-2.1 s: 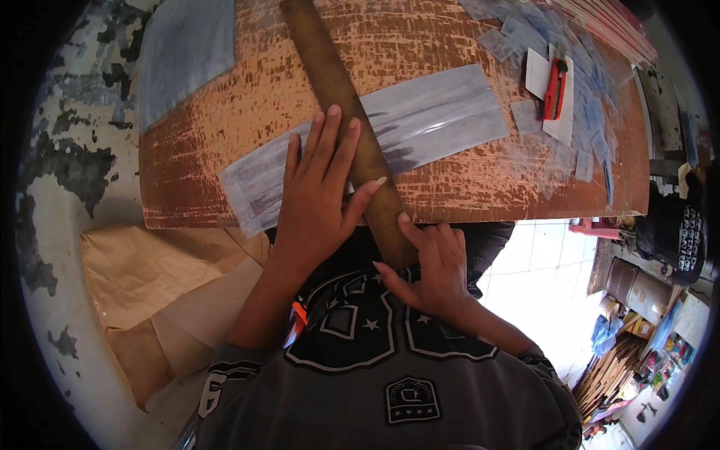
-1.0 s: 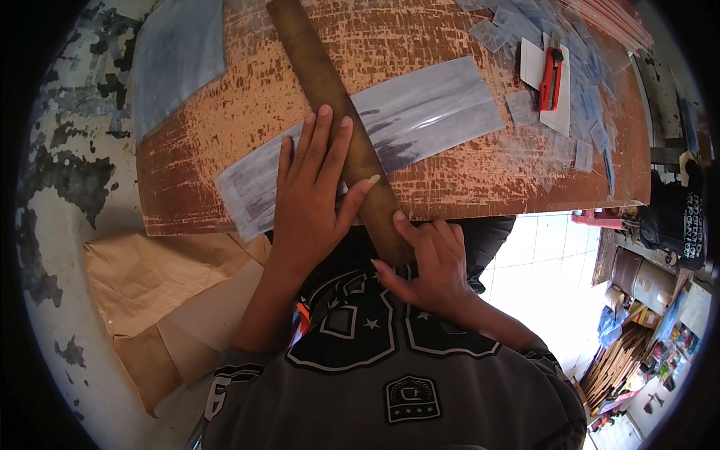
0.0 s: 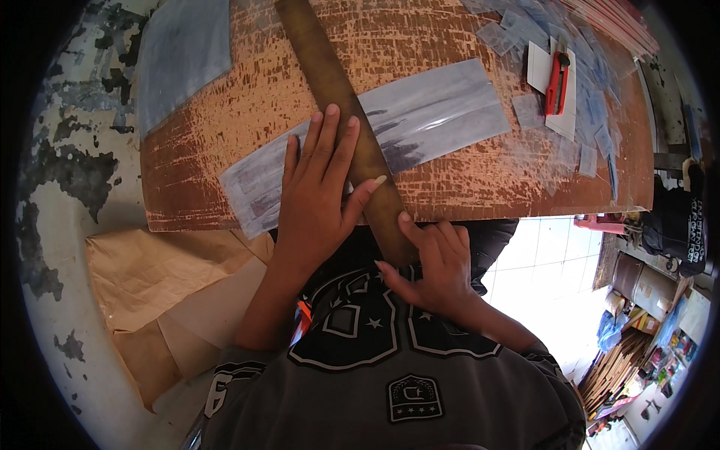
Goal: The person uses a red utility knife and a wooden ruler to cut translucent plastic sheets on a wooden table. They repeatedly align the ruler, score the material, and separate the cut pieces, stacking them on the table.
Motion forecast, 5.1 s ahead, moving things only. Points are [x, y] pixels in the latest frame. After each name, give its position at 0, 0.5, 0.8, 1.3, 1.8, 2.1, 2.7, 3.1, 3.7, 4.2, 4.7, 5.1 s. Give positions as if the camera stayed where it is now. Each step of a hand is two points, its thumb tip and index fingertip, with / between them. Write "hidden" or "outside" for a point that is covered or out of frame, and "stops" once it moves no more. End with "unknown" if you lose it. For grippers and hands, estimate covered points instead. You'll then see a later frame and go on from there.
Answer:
red utility knife: [557, 80] [557, 80] [557, 80] [557, 80] [557, 80] [556, 74] [557, 66] [545, 94] [495, 157] [480, 152] [444, 159] [426, 151]
right hand: [383, 264]/[403, 214] [383, 265]/[405, 215] [383, 264]/[405, 214] [381, 271]/[402, 213] [500, 163]/[523, 132] [549, 88]/[573, 79] [548, 81]/[558, 76] [551, 94]/[539, 87] [504, 123]/[466, 124] [498, 116]/[463, 145] [442, 134]/[432, 173] [436, 144]/[400, 158]

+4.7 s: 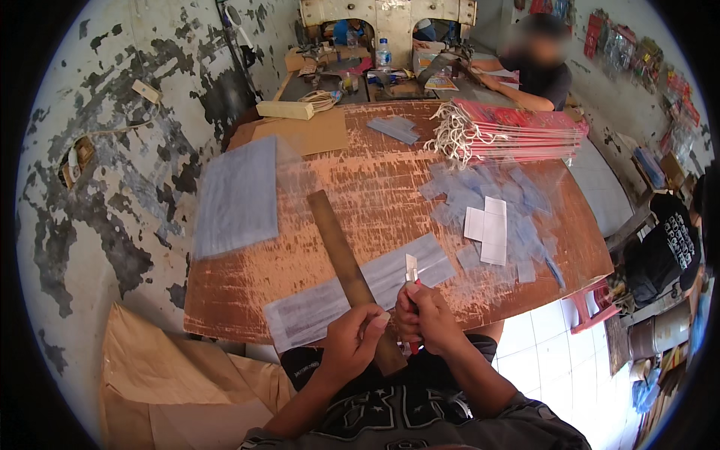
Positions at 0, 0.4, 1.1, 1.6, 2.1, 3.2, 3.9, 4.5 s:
red utility knife: [412, 298] [399, 293] [383, 305] [394, 299] [405, 291] [378, 308] stops
left hand: [379, 318]/[380, 319] [395, 311]/[389, 307] [379, 303]/[381, 296] [380, 308]/[391, 333] [386, 315]/[394, 337] [374, 306]/[383, 326] [372, 303]/[379, 324] [377, 302]/[376, 310]
right hand: [409, 283]/[406, 308] [404, 288]/[385, 301] [367, 329]/[376, 295] [390, 300]/[391, 310] [403, 291]/[399, 303] [382, 325]/[377, 300] [379, 321]/[383, 304] [378, 320]/[382, 302]

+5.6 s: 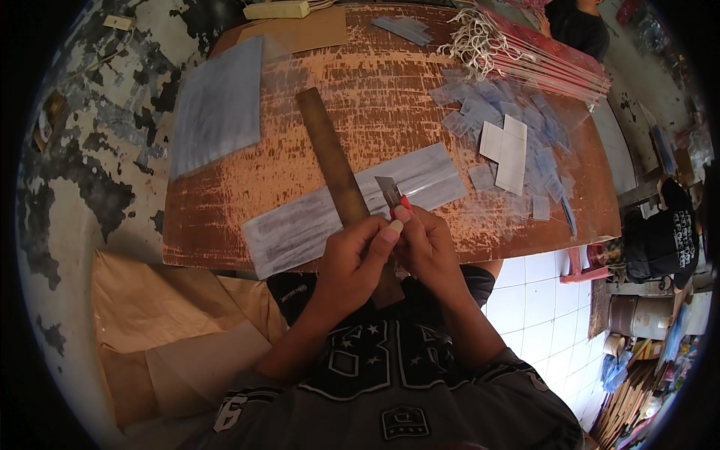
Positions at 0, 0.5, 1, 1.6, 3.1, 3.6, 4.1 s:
red utility knife: [402, 209] [378, 216] [376, 224] [363, 235] [512, 185] [516, 185] [513, 180]
left hand: [392, 228]/[393, 242] [375, 222]/[383, 233] [379, 236]/[371, 239] [368, 242]/[371, 258] outside unknown
right hand: [398, 207]/[385, 231] [364, 257]/[377, 208] [360, 264]/[376, 212] [366, 260]/[369, 231] [491, 190]/[502, 176] stops

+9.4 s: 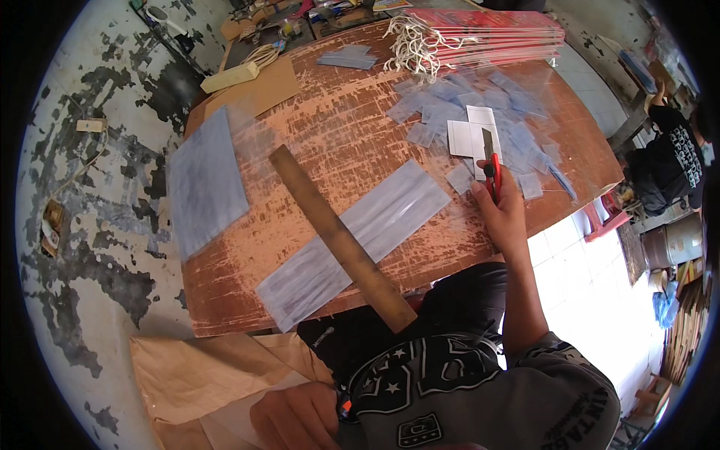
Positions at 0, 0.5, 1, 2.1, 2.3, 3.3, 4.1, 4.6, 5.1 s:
left hand: outside [317, 366]/[325, 362] [355, 268]/[327, 230] unknown

